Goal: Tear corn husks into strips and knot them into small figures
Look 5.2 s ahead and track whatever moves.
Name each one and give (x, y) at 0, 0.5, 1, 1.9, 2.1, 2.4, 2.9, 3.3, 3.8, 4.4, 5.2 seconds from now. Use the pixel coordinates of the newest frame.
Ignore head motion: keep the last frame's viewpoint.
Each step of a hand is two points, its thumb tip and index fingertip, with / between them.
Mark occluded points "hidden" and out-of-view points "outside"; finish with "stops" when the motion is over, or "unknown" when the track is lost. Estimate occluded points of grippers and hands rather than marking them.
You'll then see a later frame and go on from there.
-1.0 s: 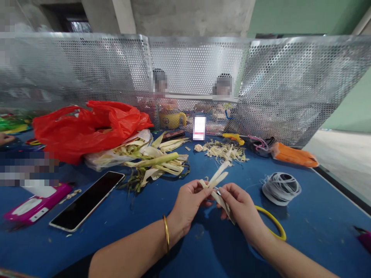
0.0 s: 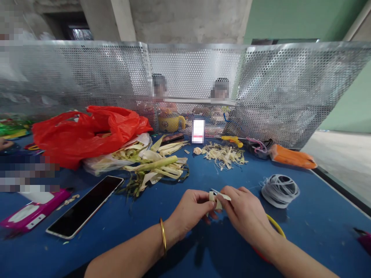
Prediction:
knotted pale corn husk strip: (216, 198) (208, 190) (207, 191) (211, 194) (212, 193) (212, 193) (213, 194) (214, 197) (215, 195) (223, 218) (220, 219)
left hand: (222, 203)/(225, 207) (215, 191)/(213, 193) (212, 190)/(211, 191) (215, 193)/(209, 193) (214, 193)/(209, 193) (214, 198)/(212, 197) (216, 199)/(209, 195) (217, 203)/(211, 201) (215, 199)/(209, 198) (220, 219)/(216, 213) (231, 221)/(224, 230)
right hand: (222, 195)/(223, 204) (221, 193)/(222, 189) (212, 201)/(216, 213) (223, 190)/(220, 200) (221, 188)/(224, 204) (218, 194)/(222, 209) (218, 194)/(223, 211) (217, 196)/(221, 210) (221, 195)/(222, 201) (213, 198)/(221, 208) (220, 186)/(221, 196)

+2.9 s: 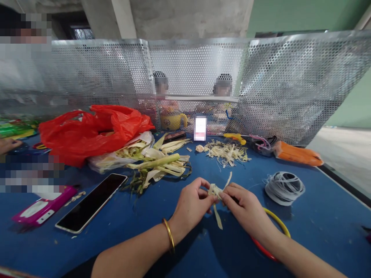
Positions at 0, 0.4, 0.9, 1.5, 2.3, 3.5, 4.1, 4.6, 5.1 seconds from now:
knotted pale corn husk strip: (216, 192) (217, 194) (217, 192) (226, 215) (223, 216) (213, 191) (213, 189) (209, 184) (196, 186)
left hand: (219, 197)/(212, 192) (220, 201)/(214, 198) (218, 197)/(212, 195) (223, 216)/(218, 210) (234, 218)/(227, 227) (219, 200)/(222, 198) (224, 199)/(223, 197) (216, 187)/(216, 187) (200, 182)/(197, 190)
right hand: (221, 192)/(226, 208) (220, 193)/(224, 208) (224, 192)/(225, 198) (216, 195)/(224, 206) (222, 183)/(224, 193) (225, 205)/(215, 201) (215, 217)/(210, 214) (218, 200)/(215, 193) (199, 193)/(201, 204)

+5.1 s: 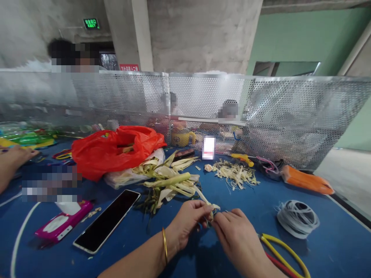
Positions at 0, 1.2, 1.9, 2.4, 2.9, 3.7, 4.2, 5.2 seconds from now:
knotted pale corn husk strip: (212, 209) (225, 240) (216, 223) (221, 229) (213, 209) (210, 210) (208, 206) (222, 236)
left hand: (216, 205)/(211, 213) (229, 237)/(227, 252) (222, 221)/(218, 231) (227, 227)/(224, 242) (217, 209)/(218, 216) (218, 212)/(216, 213) (210, 200)/(213, 207) (230, 245)/(227, 253)
right hand: (215, 218)/(217, 229) (219, 211)/(223, 219) (222, 214)/(222, 222) (218, 216)/(218, 223) (219, 228)/(208, 223) (211, 244)/(209, 254) (219, 226)/(212, 218) (213, 220)/(218, 229)

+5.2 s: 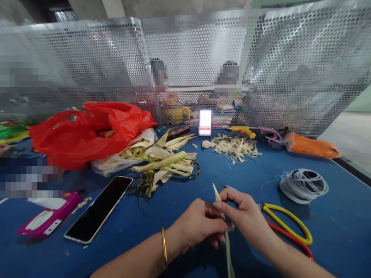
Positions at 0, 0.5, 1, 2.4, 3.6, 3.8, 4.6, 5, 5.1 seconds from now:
knotted pale corn husk strip: (224, 218) (224, 215) (217, 206) (210, 188) (206, 191) (209, 189) (222, 182) (219, 187) (219, 187)
left hand: (233, 226)/(230, 234) (229, 209)/(229, 226) (224, 202)/(221, 211) (221, 192)/(219, 190) (213, 186)/(212, 193) (206, 179)/(215, 187) (202, 179)/(218, 186) (224, 200)/(229, 201) (228, 205)/(229, 198)
right hand: (212, 202)/(218, 210) (220, 192)/(217, 199) (221, 200)/(221, 207) (214, 204)/(215, 208) (225, 192)/(224, 196) (223, 196)/(220, 192) (231, 190)/(229, 194) (231, 191)/(230, 197) (231, 192)/(230, 197)

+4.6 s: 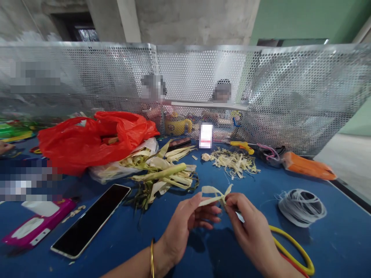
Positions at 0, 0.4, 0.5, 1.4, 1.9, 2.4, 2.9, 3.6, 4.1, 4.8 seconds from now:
knotted pale corn husk strip: (221, 198) (217, 203) (217, 203) (213, 207) (209, 210) (205, 208) (218, 231) (217, 248) (208, 218) (210, 212)
left hand: (201, 193)/(217, 201) (222, 216)/(227, 218) (226, 222)/(227, 216) (216, 209)/(214, 205) (215, 206)/(215, 215) (210, 201)/(212, 207) (227, 240)/(222, 257) (217, 247)/(214, 252) (218, 211)/(220, 216) (219, 212)/(220, 210)
right hand: (230, 206)/(228, 211) (229, 208)/(228, 214) (229, 209)/(228, 214) (222, 217)/(218, 223) (220, 220)/(218, 228) (219, 217)/(221, 226) (217, 220)/(216, 218) (222, 244)/(216, 253) (216, 233)/(208, 234) (205, 245)/(197, 236)

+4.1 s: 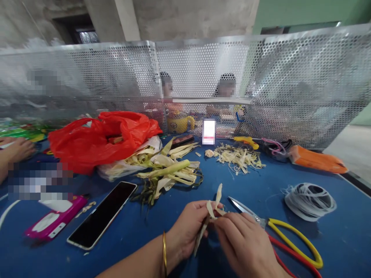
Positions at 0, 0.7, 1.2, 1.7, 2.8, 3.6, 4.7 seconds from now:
knotted pale corn husk strip: (212, 212) (214, 206) (216, 206) (216, 208) (214, 205) (218, 209) (217, 206)
left hand: (222, 205)/(225, 210) (223, 206)/(224, 205) (226, 211)/(227, 210) (224, 205)/(226, 208) (222, 208)/(214, 204) (228, 210)/(221, 211) (223, 203)/(219, 206)
right hand: (221, 226)/(213, 227) (210, 238)/(202, 229) (207, 241)/(205, 241) (223, 205)/(224, 214) (215, 230)/(208, 226) (225, 203)/(226, 208) (229, 201)/(226, 206)

